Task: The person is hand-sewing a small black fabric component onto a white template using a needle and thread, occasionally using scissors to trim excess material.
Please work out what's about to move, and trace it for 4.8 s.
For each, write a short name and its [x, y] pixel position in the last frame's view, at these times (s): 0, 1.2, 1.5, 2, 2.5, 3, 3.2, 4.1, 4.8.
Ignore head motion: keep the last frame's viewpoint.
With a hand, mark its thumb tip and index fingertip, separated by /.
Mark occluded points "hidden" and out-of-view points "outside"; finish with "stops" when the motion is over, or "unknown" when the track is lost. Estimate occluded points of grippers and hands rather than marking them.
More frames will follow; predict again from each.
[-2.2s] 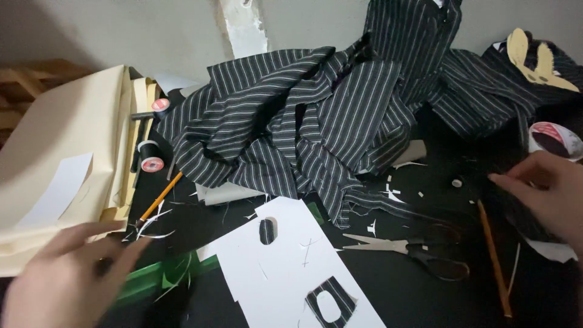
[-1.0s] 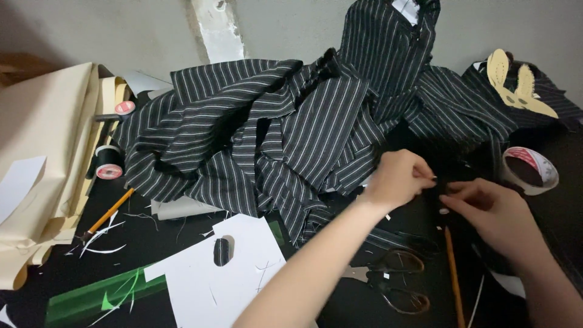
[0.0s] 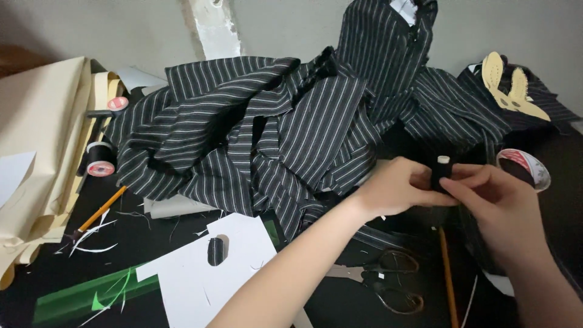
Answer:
black thread spool with white ends: [442, 176] [451, 183] [457, 187] [489, 182] [455, 197] [450, 205] [452, 207] [424, 205] [424, 205]
dark-handled scissors: [367, 275] [367, 275] [367, 275] [367, 275] [367, 275] [367, 275] [367, 275] [375, 276] [335, 218]
narrow strip of pinstriped fabric: [378, 238] [378, 238] [378, 238] [378, 238] [378, 238] [378, 238] [378, 238] [375, 217] [384, 187]
left hand: [453, 202]/[418, 198] [436, 199]/[434, 195] [429, 183]/[425, 181] [419, 183]/[409, 181] [122, 36]/[122, 34] outside/[5, 252] [26, 265]/[38, 243] [369, 283]/[355, 247] [290, 256]/[311, 243]
right hand: [446, 186]/[452, 187] [457, 183]/[464, 201] [471, 182]/[478, 203] [501, 177]/[508, 195] [456, 189]/[462, 198] [455, 194]/[453, 197] [450, 194]/[452, 202] [414, 222]/[411, 219] [458, 178]/[461, 181]

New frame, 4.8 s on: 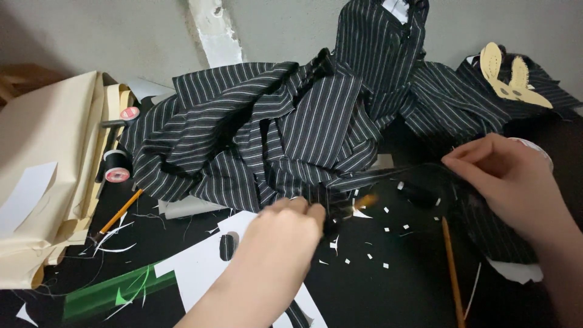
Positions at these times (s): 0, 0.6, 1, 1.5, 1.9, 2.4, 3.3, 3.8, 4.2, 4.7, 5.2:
black thread spool with white ends: [419, 193] [419, 193] [419, 193] [413, 193] [421, 179] [416, 194] [374, 190] [400, 197] [408, 201] [405, 207] [402, 195]
roll of tape: [535, 153] [535, 153] [535, 153] [535, 153] [535, 153] [535, 153] [393, 190] [403, 188] stops
narrow strip of pinstriped fabric: [375, 178] [374, 184] [367, 183] [367, 214] [375, 211] [340, 199] stops
left hand: [293, 248]/[312, 235] outside/[423, 317] [374, 230]/[363, 211] [333, 205]/[333, 188] [381, 233]/[377, 221] [425, 188]/[413, 179] [367, 173]/[374, 183] [374, 182]/[362, 198] [366, 184]/[378, 183] [405, 202]/[406, 198] [382, 196]/[379, 195]
right hand: [451, 167]/[455, 170] [441, 164]/[446, 168] [434, 169]/[433, 168] [414, 194]/[417, 199] [426, 186]/[432, 192] [436, 190]/[436, 198] [407, 211]/[409, 215] [425, 206]/[431, 208] [436, 200]/[436, 203] [425, 210]/[422, 209] [435, 191]/[433, 189]

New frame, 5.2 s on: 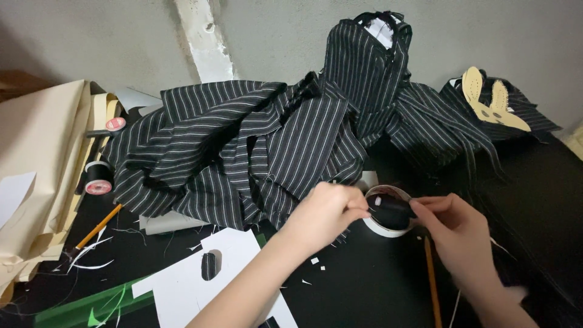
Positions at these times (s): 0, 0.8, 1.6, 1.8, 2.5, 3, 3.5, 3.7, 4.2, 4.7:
sewing needle: hidden hidden hidden hidden hidden [388, 256] [377, 279] [371, 287] [299, 309] [264, 287]
left hand: [368, 215]/[365, 214] [413, 209]/[415, 209] [407, 249]/[425, 237] [409, 251]/[420, 238] [376, 257]/[385, 253] [361, 267]/[370, 265] [359, 279]/[359, 257] [352, 288]/[351, 260] [280, 313]/[270, 297] [234, 287]/[210, 303]
right hand: [420, 211]/[418, 209] [407, 228]/[416, 235] [413, 232]/[426, 239] [410, 235]/[424, 241] [394, 252]/[403, 258] [392, 266]/[396, 261] [383, 295]/[379, 286] [379, 299]/[376, 292] [304, 314]/[302, 312] [269, 290]/[269, 297]

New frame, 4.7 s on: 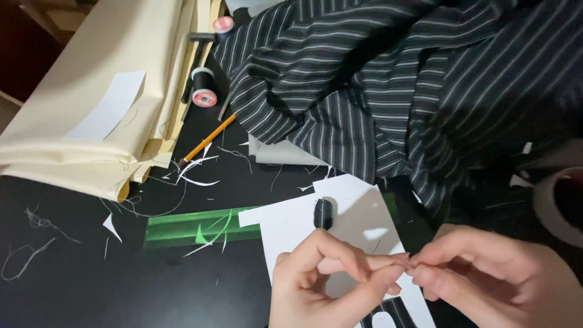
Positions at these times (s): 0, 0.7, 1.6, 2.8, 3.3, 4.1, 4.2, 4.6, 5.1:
sewing needle: [407, 265] [401, 253] [406, 265] stops
left hand: [398, 268]/[364, 280] [386, 262]/[358, 274] [394, 272]/[365, 284] stops
right hand: [416, 272]/[415, 281] [412, 256]/[412, 276] [418, 267]/[408, 275] [415, 267]/[409, 273] [419, 268]/[412, 273] [420, 270]/[409, 274] [421, 270]/[411, 271] [424, 270]/[418, 265] [424, 268]/[418, 268]

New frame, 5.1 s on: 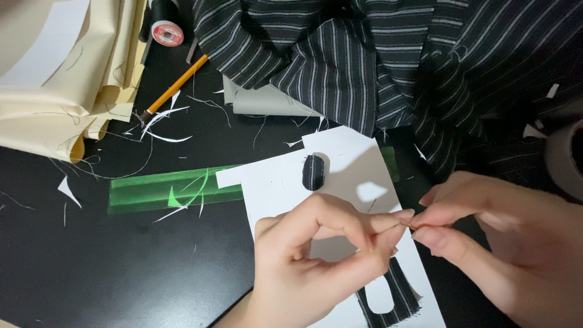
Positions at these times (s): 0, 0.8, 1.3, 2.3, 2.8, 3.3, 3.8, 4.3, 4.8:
sewing needle: [409, 227] [408, 227] [411, 230] [418, 234] [423, 236] [437, 251] [435, 254] [431, 259] [428, 259]
left hand: [396, 237]/[365, 252] [395, 234]/[364, 253] [400, 241]/[366, 253] [402, 238]/[381, 227] [399, 237]/[376, 234] [416, 269]/[387, 252] [419, 261]/[390, 227] [416, 260]/[391, 228] [416, 260]/[392, 232]
right hand: [428, 227]/[421, 227] [427, 227]/[420, 227] [424, 231]/[420, 234] [400, 245]/[408, 262] [438, 236]/[430, 241] [453, 260]/[445, 252] [447, 263]/[445, 251] [438, 265]/[443, 261] [440, 263]/[439, 260]

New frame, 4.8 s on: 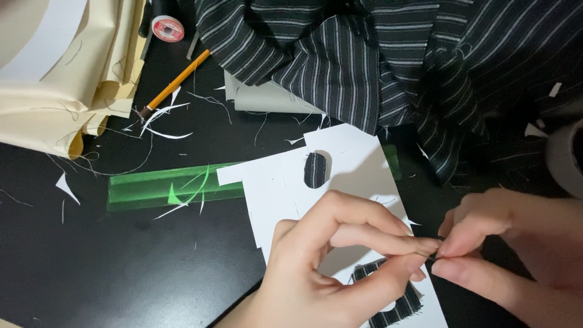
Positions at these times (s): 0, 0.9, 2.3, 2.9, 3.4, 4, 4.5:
sewing needle: [432, 259] [429, 258] [437, 262] [435, 261] [432, 262] [429, 244] [427, 232]
left hand: [423, 260]/[399, 232] [421, 259]/[403, 237] [422, 279]/[408, 233] [421, 277]/[409, 230] [421, 277]/[407, 230] [420, 261]/[409, 225] [391, 228]/[373, 204]
right hand: [444, 263]/[443, 260] [443, 265]/[448, 264] [449, 264]/[458, 273] [444, 270]/[456, 275] [445, 266]/[456, 272] [442, 266]/[455, 273] [438, 240]/[444, 249]

